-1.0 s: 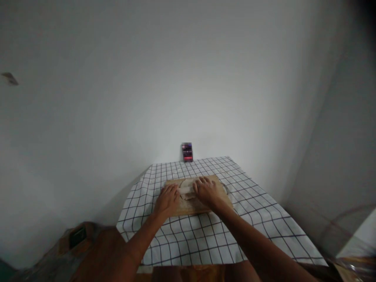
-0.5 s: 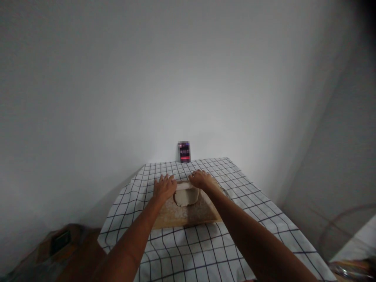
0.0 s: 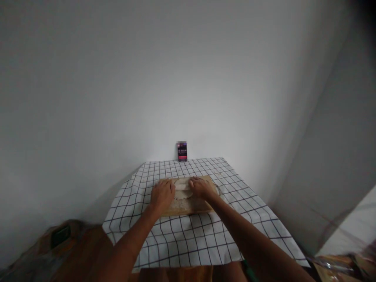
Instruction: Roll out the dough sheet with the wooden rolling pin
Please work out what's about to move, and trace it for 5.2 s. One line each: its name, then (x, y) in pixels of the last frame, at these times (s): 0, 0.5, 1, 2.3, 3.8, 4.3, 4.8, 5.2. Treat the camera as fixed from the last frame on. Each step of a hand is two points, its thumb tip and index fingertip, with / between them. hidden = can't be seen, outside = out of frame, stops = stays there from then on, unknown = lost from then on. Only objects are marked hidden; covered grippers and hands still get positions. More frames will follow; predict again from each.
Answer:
left hand: (172, 184)/(174, 183) (173, 192)/(175, 190) (176, 195)/(175, 188) (177, 191)/(175, 188) (177, 181)/(174, 185) (178, 184)/(177, 183) stops
right hand: (190, 182)/(188, 184) (189, 181)/(188, 181) (195, 185)/(194, 190) (193, 183)/(191, 182) (183, 172)/(182, 172) (194, 185)/(192, 186) (194, 186)/(193, 188) (193, 183)/(191, 184)

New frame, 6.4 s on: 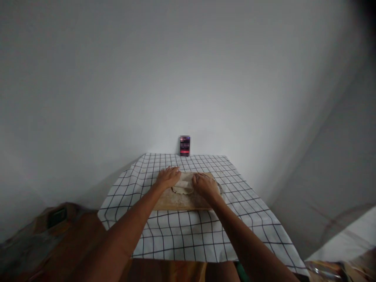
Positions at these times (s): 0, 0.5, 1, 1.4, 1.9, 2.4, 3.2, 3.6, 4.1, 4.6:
left hand: (179, 172)/(180, 168) (178, 175)/(179, 171) (176, 179)/(178, 173) (177, 172)/(178, 169) (176, 180)/(179, 175) (177, 180)/(179, 175) (180, 168)/(181, 166) (176, 176)/(179, 172) (178, 164)/(179, 164) (175, 175)/(176, 174)

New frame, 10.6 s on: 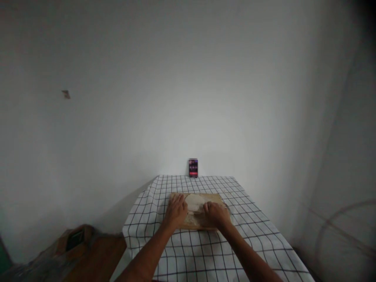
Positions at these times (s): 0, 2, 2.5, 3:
wooden rolling pin: (195, 208) (195, 196) (196, 198) (196, 205)
left hand: (184, 203)/(186, 197) (190, 184)/(187, 187) (190, 187)/(188, 190) (189, 199)/(191, 196)

